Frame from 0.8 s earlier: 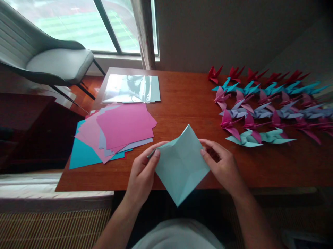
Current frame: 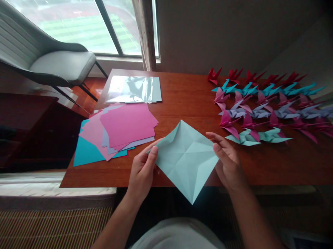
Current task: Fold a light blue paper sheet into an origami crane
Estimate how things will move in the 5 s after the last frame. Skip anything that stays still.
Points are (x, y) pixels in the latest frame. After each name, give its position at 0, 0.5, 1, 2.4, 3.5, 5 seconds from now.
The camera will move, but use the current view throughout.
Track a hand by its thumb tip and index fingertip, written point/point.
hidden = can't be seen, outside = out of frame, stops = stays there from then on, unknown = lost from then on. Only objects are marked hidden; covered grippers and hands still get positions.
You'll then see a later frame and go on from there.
light blue origami paper: (187, 159) (187, 159) (186, 159) (186, 145) (187, 153) (186, 150)
left hand: (159, 148)/(163, 140) (168, 163)/(174, 143) (176, 174)/(172, 142) (175, 155)/(172, 132) (171, 154)/(174, 141) (175, 156)/(175, 135)
right hand: (213, 144)/(206, 135) (208, 146)/(205, 139) (209, 148)/(205, 140) (203, 143)/(203, 136) (194, 172)/(197, 145) (193, 157)/(193, 136)

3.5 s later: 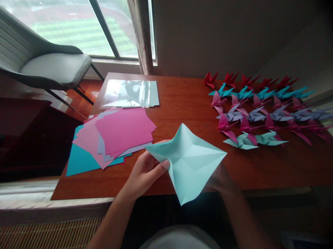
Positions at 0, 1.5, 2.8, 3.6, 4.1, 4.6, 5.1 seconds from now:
light blue origami paper: (186, 159) (185, 156) (187, 153) (184, 156) (183, 158) (183, 161) (183, 173)
left hand: (170, 162)/(173, 147) (174, 163)/(174, 141) (164, 156)/(164, 143) (176, 168)/(173, 144) (176, 164)/(176, 151) (180, 172)/(177, 156) (182, 171)/(177, 167)
right hand: (194, 179)/(196, 151) (193, 164)/(192, 141) (196, 159)/(192, 142) (189, 164)/(190, 147) (187, 163)/(189, 150) (186, 166)/(188, 156) (184, 171)/(186, 155)

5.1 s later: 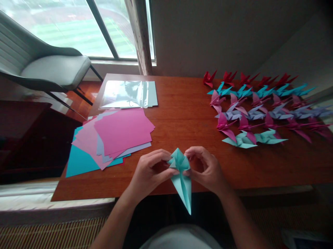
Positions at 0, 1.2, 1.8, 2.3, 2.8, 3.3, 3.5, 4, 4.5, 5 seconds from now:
light blue origami paper: (181, 173) (181, 165) (183, 162) (186, 166) (181, 171) (181, 169) (181, 169) (182, 167) (182, 161) (181, 160)
left hand: (181, 171)/(176, 167) (179, 183)/(173, 142) (176, 174)/(177, 150) (175, 171)/(178, 157) (177, 168)/(177, 166) (177, 168)/(180, 168) (176, 167)/(182, 167) (185, 197)/(183, 163) (180, 172)/(186, 164) (178, 169)/(183, 165)
right hand: (182, 171)/(185, 155) (187, 161)/(187, 159) (190, 157)/(191, 154) (187, 160)/(187, 155) (181, 169)/(183, 162) (181, 168)/(180, 162) (182, 168)/(180, 162) (183, 165)/(181, 159) (182, 165)/(182, 159) (186, 165)/(183, 158)

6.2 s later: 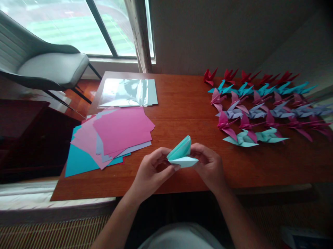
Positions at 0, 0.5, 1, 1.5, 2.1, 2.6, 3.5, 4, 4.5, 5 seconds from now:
light blue origami paper: (182, 154) (181, 151) (180, 156) (179, 149) (188, 141) (183, 146) (185, 146) (189, 146) (184, 156) (180, 160)
left hand: (180, 167)/(177, 161) (176, 162)/(174, 153) (177, 167)/(178, 153) (178, 164)/(178, 155) (177, 164)/(176, 154) (173, 164)/(175, 155) (169, 158)/(173, 153) (172, 158)/(174, 156) (180, 165)/(181, 154) (182, 173)/(183, 163)
right hand: (186, 158)/(185, 155) (185, 164)/(183, 156) (188, 164)/(180, 162) (185, 160)/(190, 139) (192, 144)/(192, 139) (185, 151)/(186, 144) (181, 155)/(187, 148) (185, 157)/(190, 147) (185, 168)/(185, 155) (183, 169)/(184, 163)

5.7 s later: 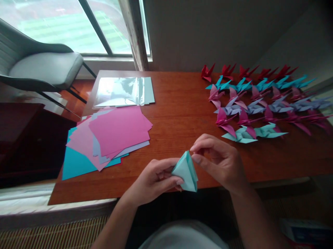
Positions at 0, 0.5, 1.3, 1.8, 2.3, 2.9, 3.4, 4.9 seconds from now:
light blue origami paper: (186, 172) (186, 172) (187, 173) (187, 173) (186, 169) (185, 167) (186, 164) (188, 167)
left hand: (184, 183)/(189, 168) (184, 181)/(192, 165) (185, 184)/(192, 169) (185, 182)/(190, 170) (183, 178)/(185, 173) (183, 176)/(185, 173) stops

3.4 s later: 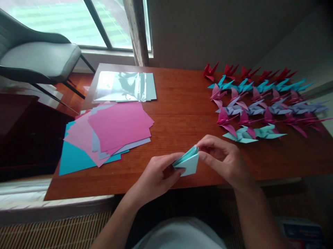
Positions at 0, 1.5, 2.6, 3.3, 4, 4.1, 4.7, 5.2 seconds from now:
light blue origami paper: (188, 162) (190, 165) (189, 163) (190, 153) (188, 161) (189, 171) (190, 180) (193, 178)
left hand: (184, 171)/(189, 162) (184, 171)/(192, 162) (183, 168)/(188, 168) (181, 165)/(181, 168) (178, 164)/(182, 165) (180, 166)/(184, 165) (183, 168)/(189, 170) (184, 172)/(185, 176)
right hand: (198, 153)/(196, 152) (197, 155)/(198, 157) (189, 167)/(192, 165) (184, 165)/(183, 158) (197, 168)/(190, 161) (197, 167)/(192, 163) (188, 169)/(186, 169) (186, 169)/(185, 156)

